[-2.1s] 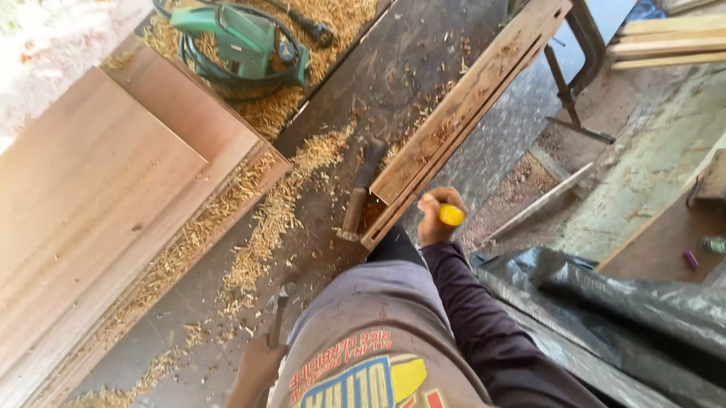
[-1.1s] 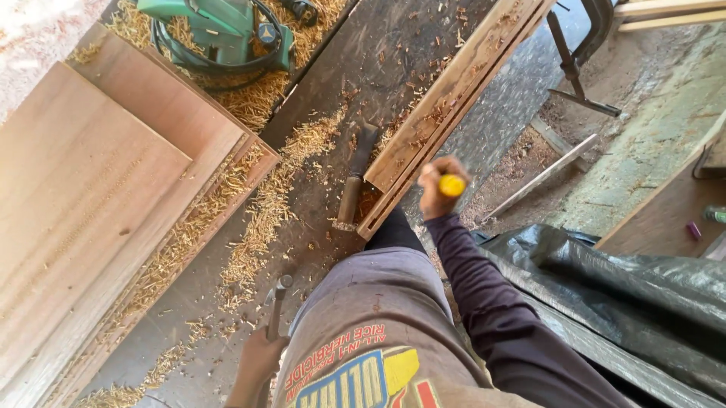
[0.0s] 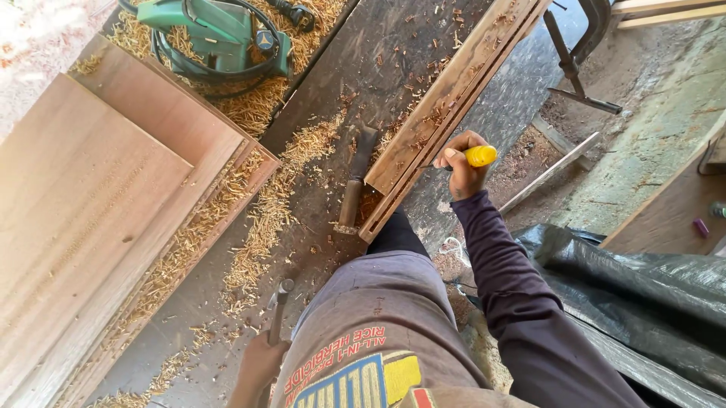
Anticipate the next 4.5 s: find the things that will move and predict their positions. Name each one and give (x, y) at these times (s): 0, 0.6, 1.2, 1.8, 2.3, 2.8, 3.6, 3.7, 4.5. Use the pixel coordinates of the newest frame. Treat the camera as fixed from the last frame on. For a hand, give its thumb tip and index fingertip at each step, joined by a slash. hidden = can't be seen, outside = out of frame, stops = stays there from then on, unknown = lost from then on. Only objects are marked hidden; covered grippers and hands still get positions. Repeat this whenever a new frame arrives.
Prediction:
yellow-handled chisel: (478, 158) (418, 221) (465, 161) (457, 161) (390, 260) (441, 215) (412, 232) (416, 233) (447, 190)
right hand: (451, 150)/(455, 155) (399, 211)/(402, 213) (439, 155)/(445, 160) (432, 154)/(438, 160) (370, 247)/(384, 248) (418, 202)/(418, 203) (398, 225)/(404, 216) (387, 230)/(392, 235) (422, 174)/(426, 185)

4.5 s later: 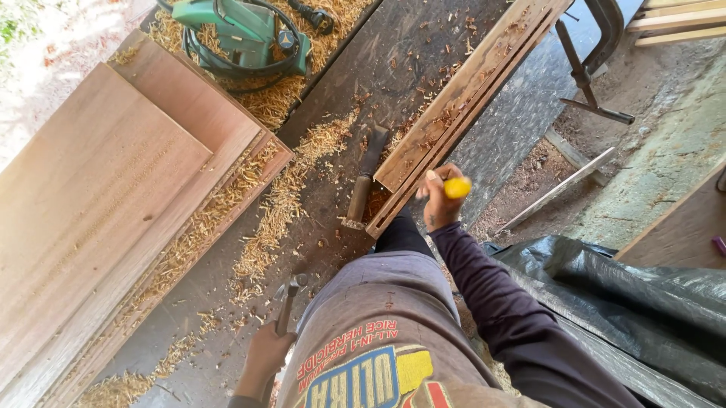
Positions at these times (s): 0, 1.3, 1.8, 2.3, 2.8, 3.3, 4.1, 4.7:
yellow-handled chisel: (455, 188) (482, 117) (472, 118) (458, 129) (452, 124) (452, 136) (471, 125) (453, 117)
right hand: (430, 173)/(434, 184) (464, 107)/(468, 119) (456, 115)/(460, 120) (437, 125)/(443, 131) (431, 131)/(433, 139) (428, 136)/(432, 143) (446, 123)/(449, 137) (429, 122)/(435, 128)

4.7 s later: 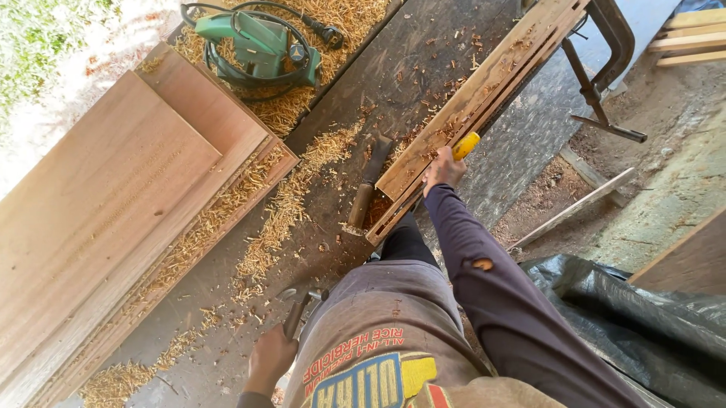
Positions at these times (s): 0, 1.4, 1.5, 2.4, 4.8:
yellow-handled chisel: (464, 147) (400, 233) (385, 248) (509, 201) (522, 193)
claw hammer: (296, 313) (293, 310) (294, 308) (362, 264) hidden
left hand: (292, 341)/(286, 335) (293, 337)/(286, 331) (294, 335)/(286, 330) (387, 275)/(374, 286) unknown
right hand: (440, 150)/(445, 156) (420, 232)/(409, 192) (406, 245)/(386, 210) (510, 212)/(508, 199) (512, 187)/(512, 190)

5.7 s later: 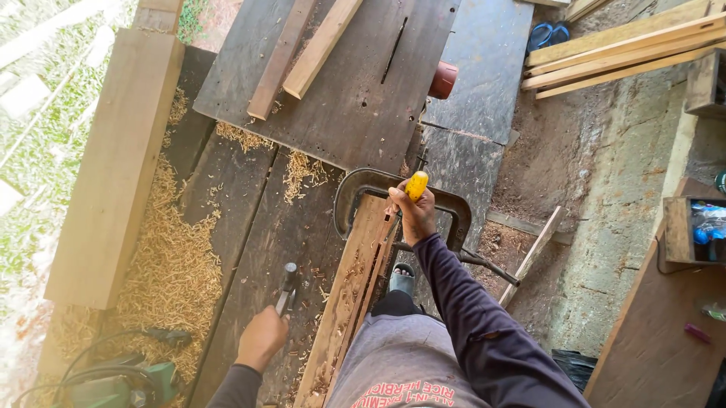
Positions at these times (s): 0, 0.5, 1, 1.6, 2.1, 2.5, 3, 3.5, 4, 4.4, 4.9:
yellow-handled chisel: (415, 187) (413, 189) (410, 190) (408, 197) (406, 202) (406, 204) (406, 204) (410, 203) (420, 194) (418, 201) (411, 203)
claw hammer: (284, 296) (285, 298) (284, 297) (287, 297) (287, 295) (289, 296) (289, 294) (289, 290) (289, 297) (292, 297) (360, 216)
left hand: (286, 317)/(275, 321) (287, 318)/(276, 321) (285, 317)/(274, 321) (290, 317)/(277, 318) (290, 316)/(278, 319) (290, 318)/(279, 321) (288, 315)/(276, 317) (287, 313)/(275, 315) (286, 318)/(275, 320) (291, 315)/(280, 316) (350, 245)/(344, 234)
right hand: (393, 190)/(397, 195) (392, 192)/(396, 195) (393, 193)/(393, 182) (386, 193)/(392, 200) (384, 202)/(390, 207) (381, 203)/(389, 209) (381, 205)/(389, 212) (384, 201)/(392, 209) (398, 189)/(404, 199) (397, 193)/(403, 202) (393, 198)/(397, 203)

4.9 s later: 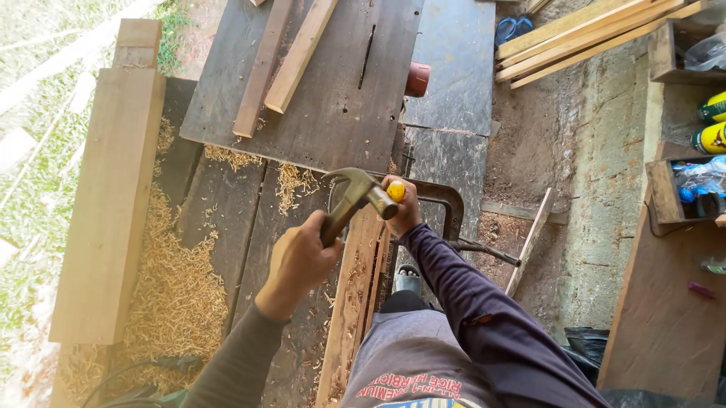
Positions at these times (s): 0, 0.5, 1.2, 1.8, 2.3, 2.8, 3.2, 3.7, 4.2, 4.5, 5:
yellow-handled chisel: (395, 193) (409, 184) (408, 184) (391, 198) (393, 198) (389, 200) (386, 203) (394, 198) (394, 197) (394, 196) (395, 205)
claw hammer: (344, 209) (345, 231) (338, 239) (353, 185) (363, 184) (359, 189) (355, 179) (356, 174) (358, 191) (351, 156) (356, 175)
left hand: (337, 238)/(331, 228) (343, 259)/(334, 253) (338, 267)/(329, 262) (342, 214)/(335, 205) (345, 199)/(337, 199) (343, 200)/(334, 199) (344, 190)/(336, 192) (345, 187)/(336, 189) (339, 197)/(335, 195) (341, 181)/(333, 181) (341, 189)/(334, 188)
right hand: (377, 190)/(381, 195) (390, 182)/(395, 191) (387, 182)/(393, 191) (376, 196)/(379, 194) (375, 198)/(376, 198) (377, 200)/(375, 198) (375, 197)/(380, 198) (377, 196)/(380, 197) (377, 196)/(380, 198) (378, 198)/(379, 200) (378, 203)/(380, 203)

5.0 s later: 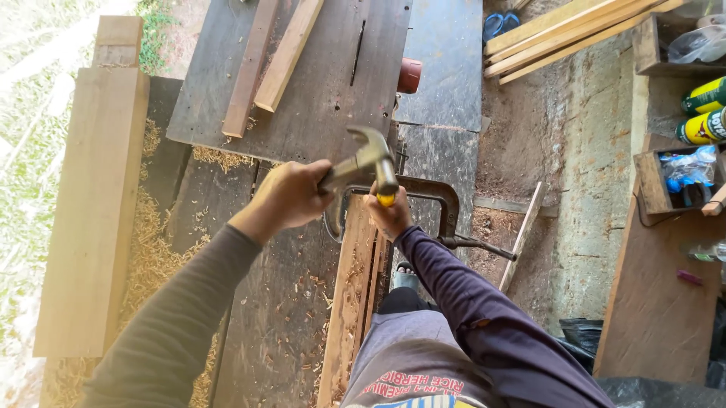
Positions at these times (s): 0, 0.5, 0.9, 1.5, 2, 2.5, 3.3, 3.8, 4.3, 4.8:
yellow-handled chisel: (386, 199) (381, 245) (396, 169) (404, 178) (400, 177) (399, 178) (385, 197) (383, 203) (385, 194) (380, 191)
claw hammer: (346, 170) (336, 197) (321, 253) (314, 250) (326, 259) (328, 260) (360, 187) (355, 193) (355, 184) (351, 181)
left hand: (332, 185)/(324, 184) (327, 216)/(322, 221) (325, 276)/(318, 277) (320, 271)/(313, 272) (328, 281)/(320, 282) (329, 282)/(324, 282) (339, 201)/(334, 199) (336, 209)/(330, 203) (334, 196)/(329, 196) (331, 197)/(327, 195)
right hand: (369, 198)/(371, 198) (364, 241)/(370, 242) (375, 172)/(381, 180) (382, 178)/(389, 188) (380, 178)/(386, 185) (379, 178)/(385, 186) (370, 198)/(371, 200) (368, 199)/(368, 196) (373, 193)/(372, 190) (370, 191)/(370, 192)

